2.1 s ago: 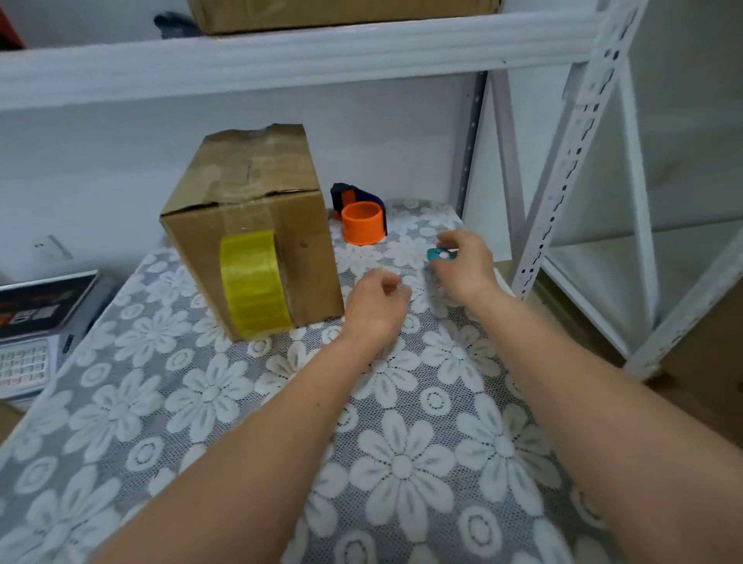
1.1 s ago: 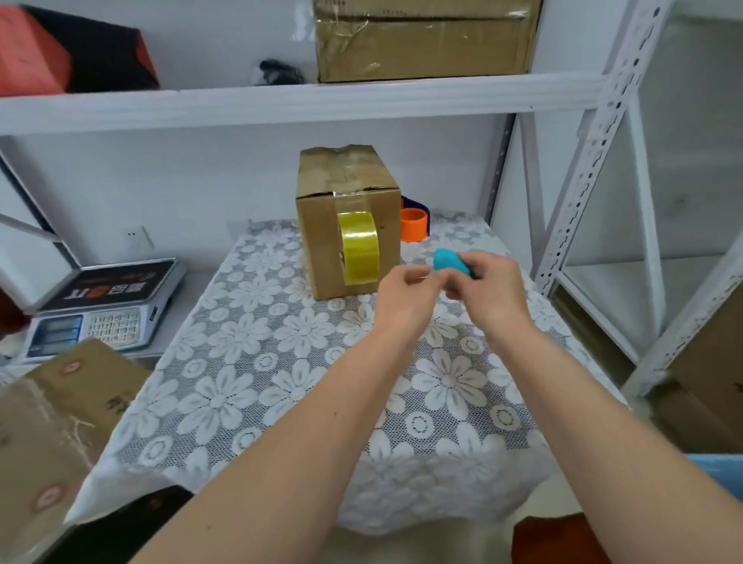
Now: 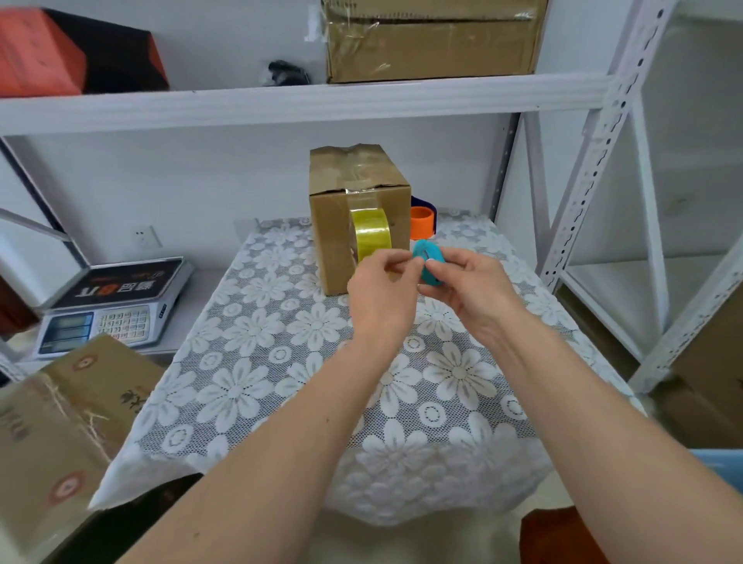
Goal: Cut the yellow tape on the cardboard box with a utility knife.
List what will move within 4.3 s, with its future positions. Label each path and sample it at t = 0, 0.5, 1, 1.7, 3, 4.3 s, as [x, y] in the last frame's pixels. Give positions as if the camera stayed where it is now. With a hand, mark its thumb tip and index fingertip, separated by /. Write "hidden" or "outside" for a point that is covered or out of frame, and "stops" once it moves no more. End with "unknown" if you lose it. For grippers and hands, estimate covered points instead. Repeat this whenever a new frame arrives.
small teal utility knife: [427, 261] [409, 214] [365, 180] [359, 184] [351, 184] [359, 183]
left hand: [415, 255]/[411, 251] [358, 218]/[361, 229] [369, 210]/[365, 214] stops
right hand: [427, 266]/[421, 253] [404, 212]/[408, 215] [365, 189]/[374, 188] [366, 195]/[373, 195] [354, 192]/[359, 192] [365, 191]/[369, 189]

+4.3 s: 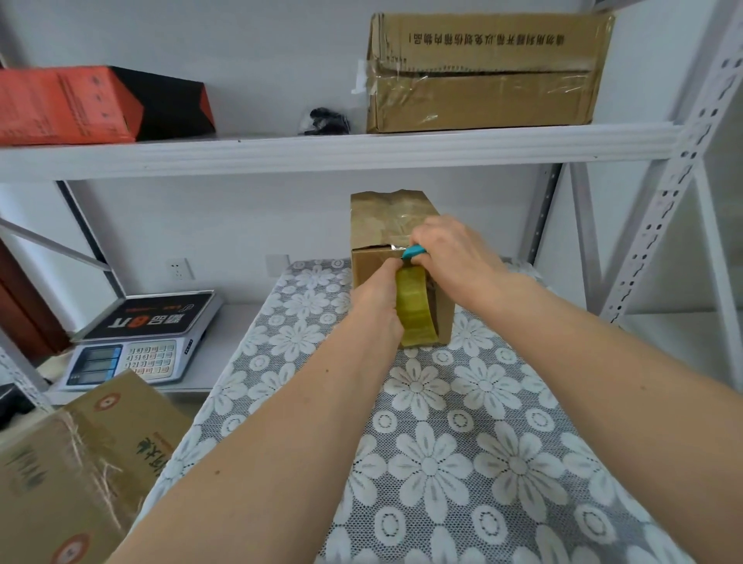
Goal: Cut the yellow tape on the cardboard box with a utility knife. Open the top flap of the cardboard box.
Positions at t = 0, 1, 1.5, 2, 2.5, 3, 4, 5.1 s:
yellow tape roll: [414, 306] [424, 307] [408, 336] [413, 357] [416, 381] [410, 383] stops
small teal utility knife: [414, 251] [437, 247] [474, 304] [461, 382] [467, 382] stops
left hand: [411, 261]/[403, 274] [413, 277]/[416, 278] [417, 299]/[408, 314] [435, 367]/[419, 368] [438, 422]/[417, 393] [385, 287]/[370, 226] [376, 269]/[370, 246] [374, 264]/[370, 252]
right hand: [411, 249]/[414, 245] [441, 245]/[439, 239] [476, 299]/[475, 287] [469, 362]/[465, 358] [451, 347]/[457, 328] [414, 244]/[424, 233] [384, 250]/[400, 228] [401, 260]/[408, 229]

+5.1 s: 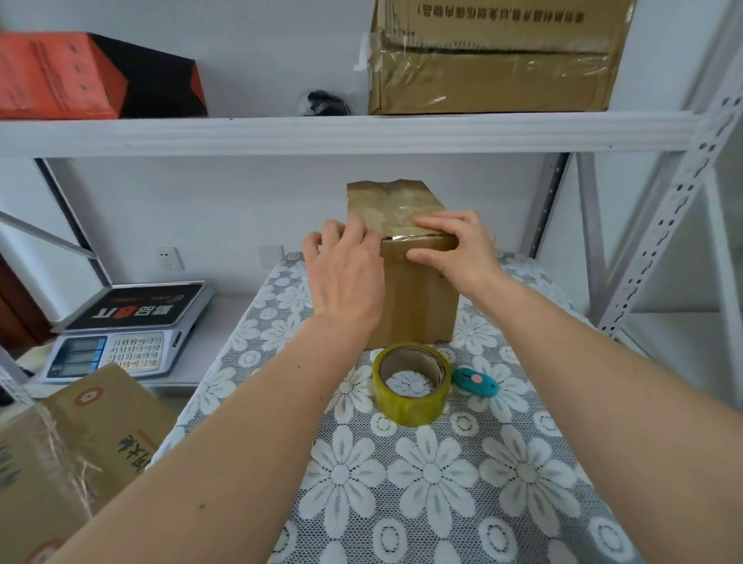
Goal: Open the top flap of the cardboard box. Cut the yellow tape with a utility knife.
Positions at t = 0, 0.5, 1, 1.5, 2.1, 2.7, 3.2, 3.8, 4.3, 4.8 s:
yellow tape roll: [412, 384] [412, 384] [412, 384] [412, 384] [412, 384] [415, 382] [492, 413] [464, 413] [449, 408] [441, 405]
left hand: [375, 255]/[371, 242] [372, 262]/[372, 242] [370, 259]/[373, 237] [357, 279]/[363, 261] [365, 409]/[380, 402] [438, 403]/[428, 390] [500, 432]/[500, 455] [444, 389]/[462, 407] [462, 447]/[469, 414] [431, 391]/[452, 402]
right hand: [404, 250]/[412, 218] [417, 241]/[420, 216] [427, 252]/[424, 217] [501, 282]/[485, 248] [521, 409]/[482, 410] [488, 400]/[476, 399] [515, 371]/[467, 397] [453, 427]/[436, 409] [461, 383]/[436, 404] [431, 449]/[414, 409]

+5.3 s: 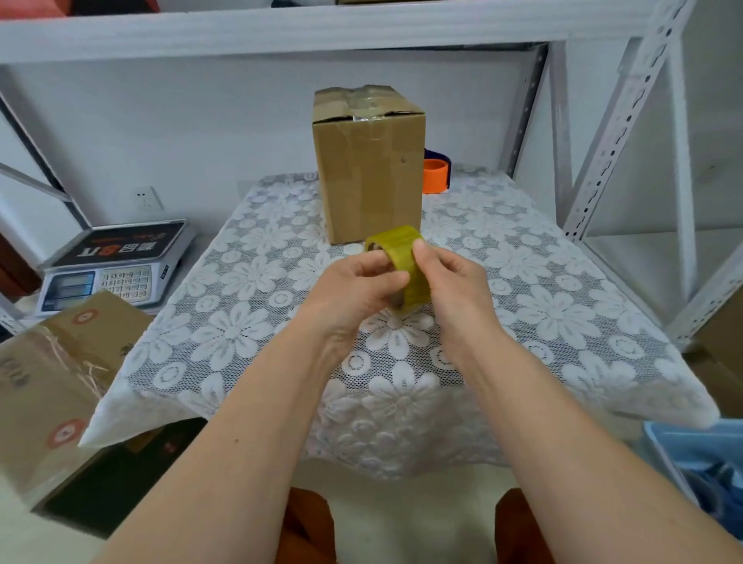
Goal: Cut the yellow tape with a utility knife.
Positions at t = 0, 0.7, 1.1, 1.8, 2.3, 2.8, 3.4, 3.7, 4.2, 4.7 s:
yellow tape roll: [398, 267] [408, 268] [411, 270] [418, 268] [415, 266] [405, 264] [403, 260] [405, 256] [411, 253] [416, 250]
left hand: [407, 275]/[417, 264] [388, 263]/[391, 260] [402, 274]/[402, 255] [405, 271]/[408, 251] [405, 275]/[402, 251] [400, 273]/[394, 249] [392, 259]/[391, 260] [393, 263]/[392, 258] [396, 262]/[396, 262] [410, 272]/[406, 262]
right hand: [417, 241]/[401, 256] [401, 260]/[390, 251] [412, 246]/[397, 254] [407, 250]/[400, 254] [435, 241]/[404, 261] [423, 252]/[411, 247] [407, 245]/[403, 261] [415, 259]/[406, 258] [421, 256]/[412, 260] [417, 246]/[417, 260]

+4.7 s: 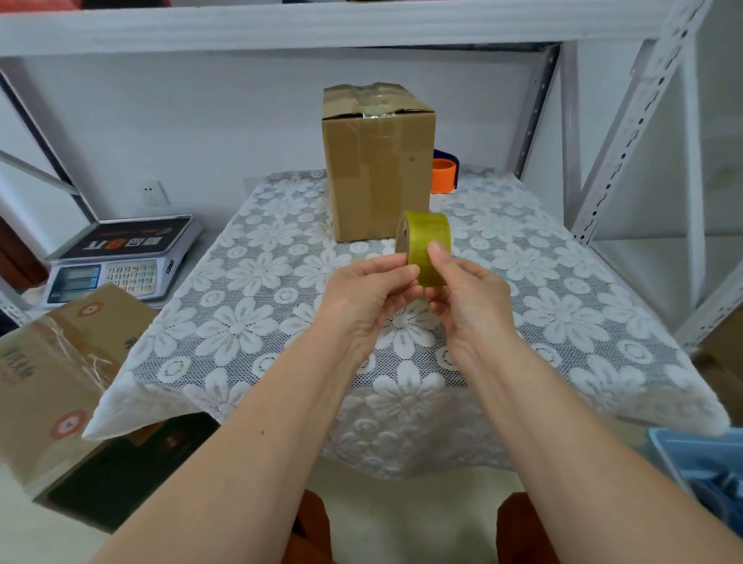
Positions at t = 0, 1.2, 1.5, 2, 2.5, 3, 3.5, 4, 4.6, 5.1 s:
yellow tape roll: [424, 249] [427, 291] [431, 292] stops
left hand: [418, 271]/[413, 261] [414, 279]/[433, 273] [423, 281]/[433, 288] [439, 273]/[443, 285] [425, 270]/[442, 280] [425, 278]/[443, 277] [436, 263]/[442, 283] [430, 275]/[445, 279] [427, 282]/[443, 281] [428, 286]/[440, 285]
right hand: [425, 245]/[425, 259] [443, 225]/[435, 271] [443, 218]/[441, 262] [449, 217]/[443, 260] [453, 217]/[445, 262] [451, 216]/[445, 258] [455, 215]/[451, 259] [455, 215]/[452, 262] [457, 216]/[447, 261] [454, 216]/[443, 259]

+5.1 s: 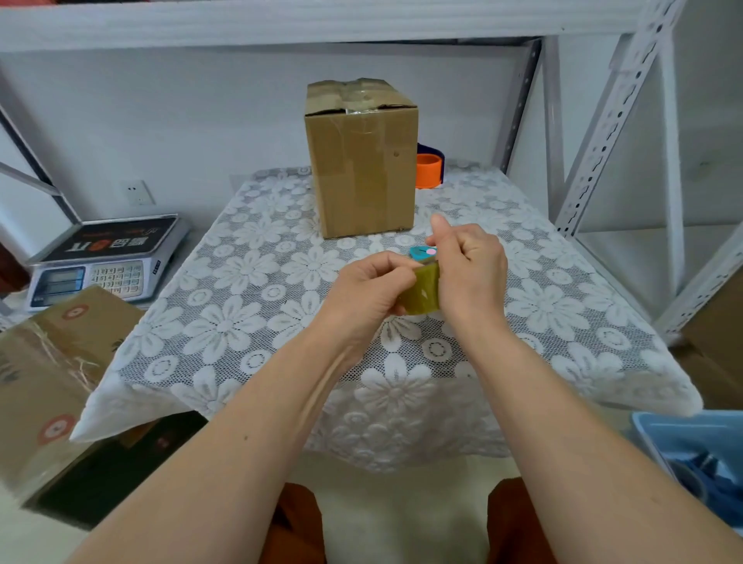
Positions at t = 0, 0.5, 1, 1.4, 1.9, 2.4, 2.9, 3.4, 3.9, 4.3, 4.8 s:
left hand: [412, 280]/[423, 278] [415, 283]/[422, 281] [424, 285]/[429, 278] [424, 284]/[430, 278] [423, 286]/[429, 277] [421, 281]/[431, 276] [407, 280]/[431, 273] [421, 287]/[436, 277] [442, 294]/[434, 274] [440, 302]/[436, 276] [444, 300]/[435, 276]

